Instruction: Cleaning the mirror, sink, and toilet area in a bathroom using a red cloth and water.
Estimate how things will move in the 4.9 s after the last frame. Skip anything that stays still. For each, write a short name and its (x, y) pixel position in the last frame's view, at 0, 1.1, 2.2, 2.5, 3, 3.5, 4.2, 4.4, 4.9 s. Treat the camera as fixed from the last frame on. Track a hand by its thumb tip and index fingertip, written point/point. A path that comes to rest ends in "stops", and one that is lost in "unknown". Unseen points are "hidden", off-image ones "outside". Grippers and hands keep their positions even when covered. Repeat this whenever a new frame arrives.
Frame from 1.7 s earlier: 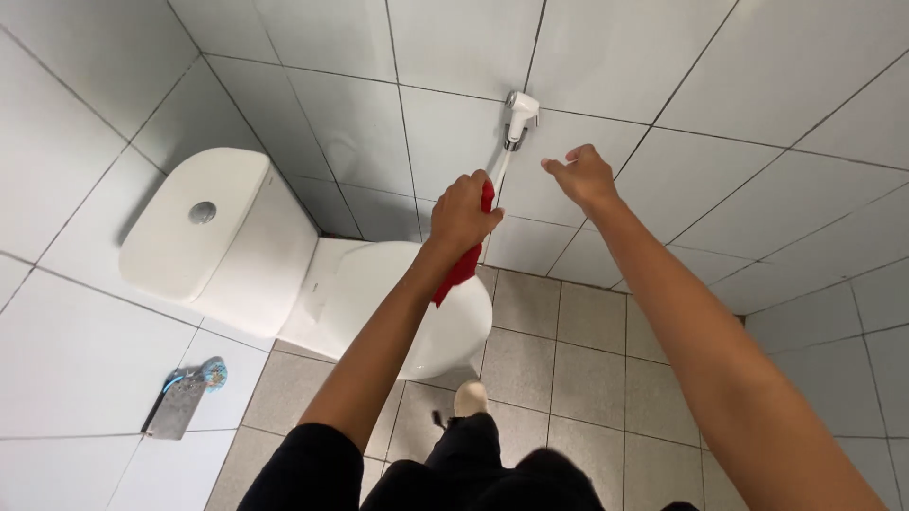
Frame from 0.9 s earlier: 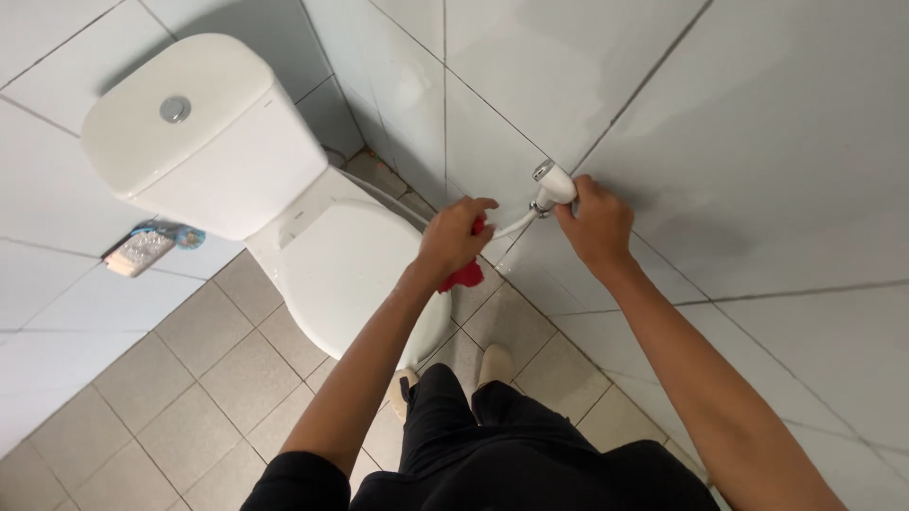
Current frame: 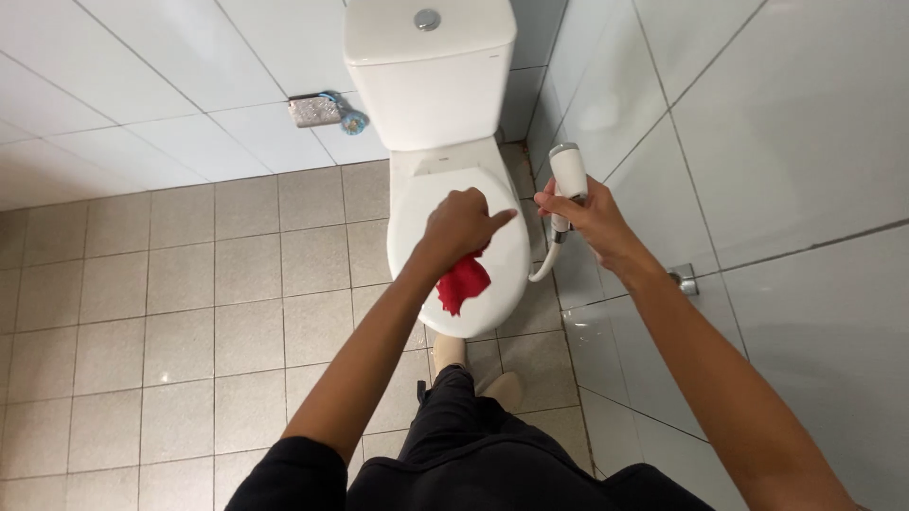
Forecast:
red cloth: (462, 282) (376, 216) (320, 277) (449, 325) (529, 394) (494, 426) (365, 430) (370, 427) (376, 427)
white handheld bidet sprayer: (567, 180) (492, 125) (530, 220) (535, 272) (553, 318) (530, 358) (554, 364) (549, 380) (555, 384)
left hand: (519, 214)/(485, 241) (401, 151)/(390, 167) (367, 274)/(364, 257) (440, 275)/(433, 268) (564, 322)/(561, 322) (487, 342)/(499, 353) (330, 368)/(350, 375) (339, 364)/(359, 369) (363, 358)/(377, 369)
right hand: (543, 193)/(546, 191) (477, 133)/(485, 155) (513, 232)/(536, 244) (516, 289)/(544, 296) (596, 289)/(554, 293) (547, 340)/(538, 367) (541, 361)/(570, 375) (537, 380)/(566, 385) (544, 382)/(579, 395)

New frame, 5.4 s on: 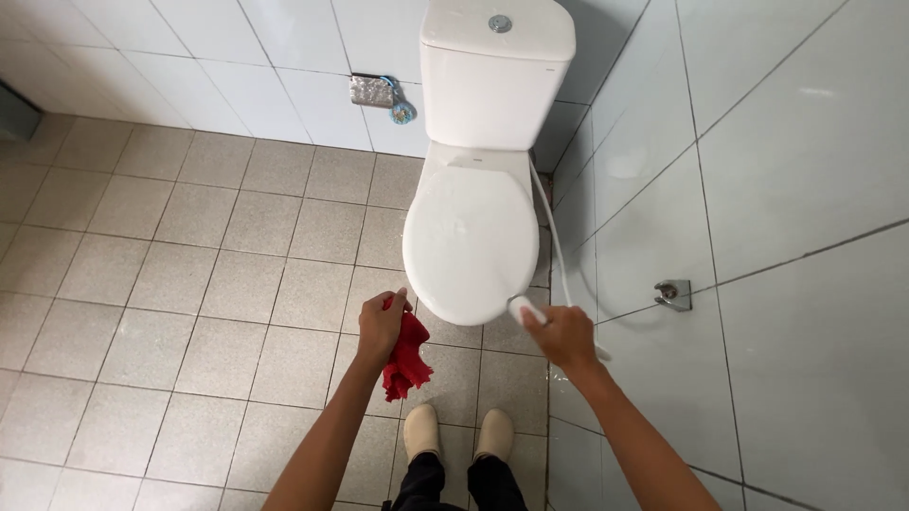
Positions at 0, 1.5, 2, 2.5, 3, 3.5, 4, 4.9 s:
red cloth: (406, 356) (553, 315) (529, 293) (508, 313) (500, 312) (490, 289) (495, 300) (492, 297)
white handheld bidet sprayer: (530, 312) (575, 250) (478, 233) (494, 225) (519, 230) (510, 204) (522, 216) (516, 216)
left hand: (403, 289)/(410, 313) (578, 295)/(570, 284) (509, 232)/(529, 255) (516, 266)/(512, 252) (538, 255)/(528, 262) (530, 217)/(521, 238) (545, 237)/(528, 254) (535, 227)/(523, 249)
right hand: (524, 311)/(534, 329) (653, 238)/(587, 237) (522, 319)/(553, 274) (469, 237)/(480, 197) (525, 146)/(505, 168) (496, 140)/(497, 159) (515, 151)/(496, 171) (507, 135)/(518, 171)

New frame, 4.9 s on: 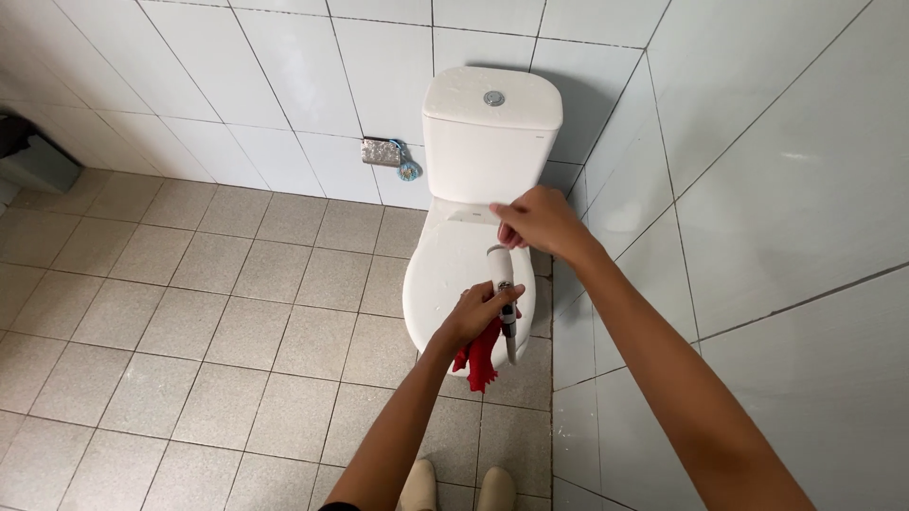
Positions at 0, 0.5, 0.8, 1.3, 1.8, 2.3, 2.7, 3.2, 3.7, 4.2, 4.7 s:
red cloth: (479, 355) (467, 361) (466, 362) (482, 349) (469, 348) (470, 348) (482, 344) (494, 369) (535, 364) (544, 414) (549, 410)
white handheld bidet sprayer: (503, 277) (496, 283) (495, 285) (496, 281) (483, 269) (486, 275) (499, 289) (562, 322) (638, 378) (633, 373) (598, 345)
left hand: (520, 288)/(510, 308) (516, 297)/(502, 316) (515, 297)/(503, 315) (506, 280)/(510, 288) (486, 264)/(493, 292) (482, 263)/(494, 291) (495, 265)/(505, 287) (572, 320)/(548, 350) (653, 393)/(602, 400) (641, 382)/(603, 400) (610, 354)/(590, 361)
right hand: (492, 205)/(503, 236) (494, 230)/(476, 240) (494, 213)/(481, 225) (484, 217)/(490, 246) (497, 223)/(472, 228) (495, 196)/(479, 214) (489, 207)/(486, 244) (599, 289)/(575, 285) (651, 402)/(611, 370) (636, 397)/(624, 375) (594, 404)/(612, 391)

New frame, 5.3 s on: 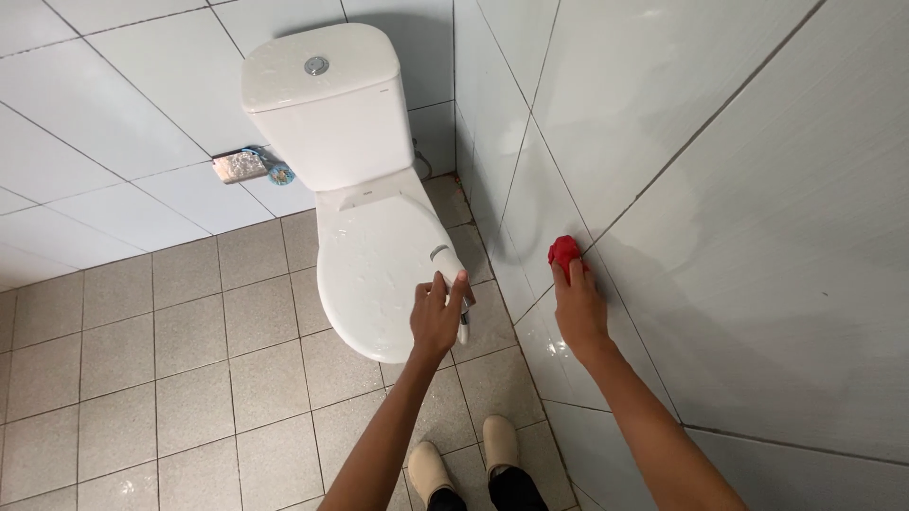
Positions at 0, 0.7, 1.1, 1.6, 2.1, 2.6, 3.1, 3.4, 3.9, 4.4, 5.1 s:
red cloth: (564, 254) (502, 383) (502, 395) (436, 394) (300, 306) (253, 255) (251, 226) (259, 232) (419, 183) (492, 192) (501, 228)
white handheld bidet sprayer: (452, 273) (449, 348) (445, 366) (371, 370) (205, 273) (138, 216) (140, 179) (142, 180) (382, 102) (495, 114) (499, 152)
left hand: (465, 278)/(452, 290) (451, 341)/(475, 343) (450, 357)/(475, 363) (340, 384)/(385, 361) (196, 295)/(247, 286) (182, 239)/(214, 248) (192, 226)/(218, 234) (206, 219)/(230, 229) (323, 179)/(339, 195) (453, 173)/(457, 193) (488, 216)/(491, 186)
right hand: (571, 284)/(560, 253) (467, 348)/(479, 340) (463, 375)/(472, 354) (398, 387)/(419, 352) (257, 289)/(291, 270) (205, 231)/(251, 227) (210, 214)/(257, 210) (215, 215)/(258, 211) (443, 123)/(417, 158) (531, 135)/(496, 166) (491, 186)/(502, 192)

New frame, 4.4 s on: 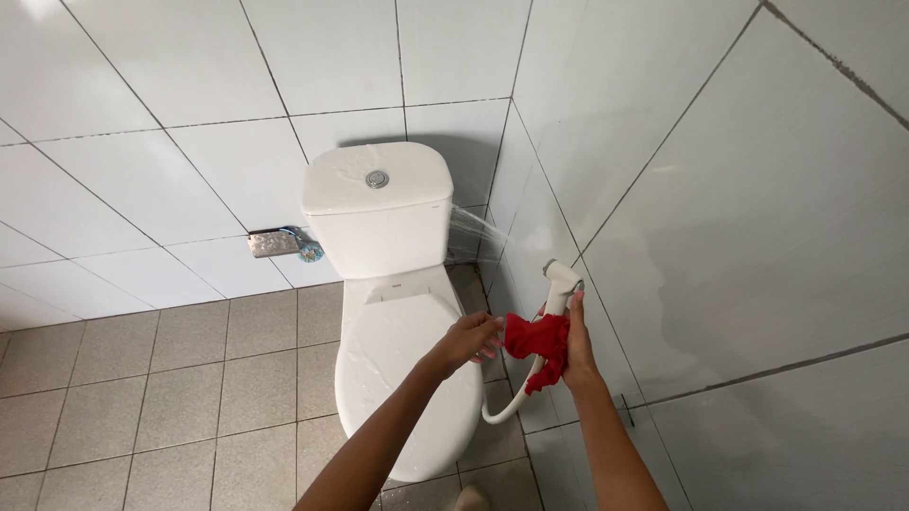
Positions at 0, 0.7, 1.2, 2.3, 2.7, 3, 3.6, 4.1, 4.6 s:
red cloth: (538, 343) (547, 389) (612, 451) (611, 449) (472, 358) (400, 312) (335, 264) (335, 267) (324, 246)
white handheld bidet sprayer: (561, 287) (565, 332) (602, 394) (611, 412) (611, 412) (611, 412) hidden hidden hidden
left hand: (499, 317)/(499, 333) (530, 365)/(534, 329) (585, 423)/(587, 412) (563, 398)/(552, 377) (411, 329)/(443, 341) (370, 356)/(377, 322) (284, 245)/(272, 216) (299, 258)/(297, 243) (284, 221)/(294, 207)
right hand: (587, 295)/(543, 314) (542, 344)/(549, 345) (582, 412)/(588, 373) (588, 420)/(610, 380) (497, 329)/(488, 365) (421, 260)/(411, 270) (358, 257)/(367, 253) (349, 255)/(365, 245) (348, 225)/(346, 219)

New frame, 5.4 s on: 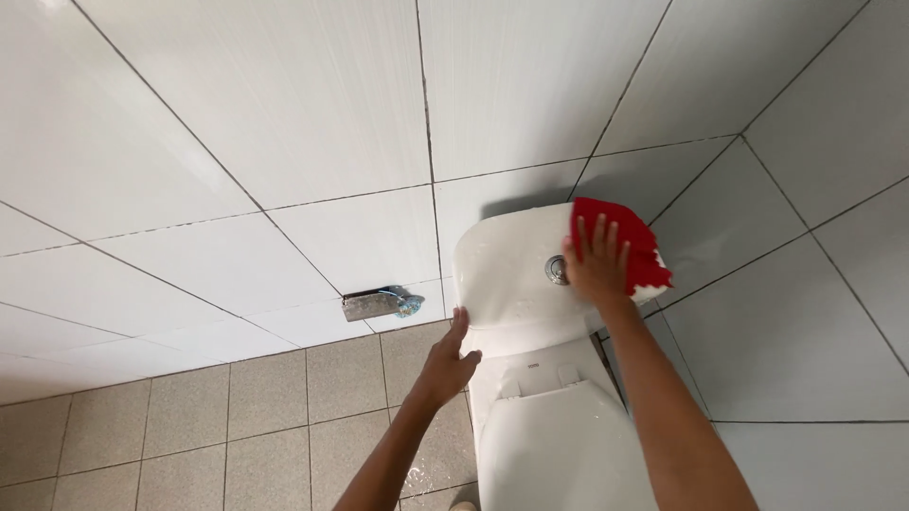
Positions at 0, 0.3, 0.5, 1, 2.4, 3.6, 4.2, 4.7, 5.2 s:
red cloth: (622, 244) (444, 264) (405, 313) (641, 276) (470, 310) outside outside (562, 481) outside
left hand: (478, 353)/(459, 306) (455, 349)/(452, 315) (418, 354)/(417, 331) (423, 364)/(428, 344) (423, 406)/(403, 386) outside outside outside outside
right hand: (564, 242)/(581, 217) (405, 288)/(401, 269) (456, 269)/(416, 272) (612, 295)/(640, 257) (437, 328)/(429, 307) outside outside/(626, 507) (531, 502)/(524, 477) outside

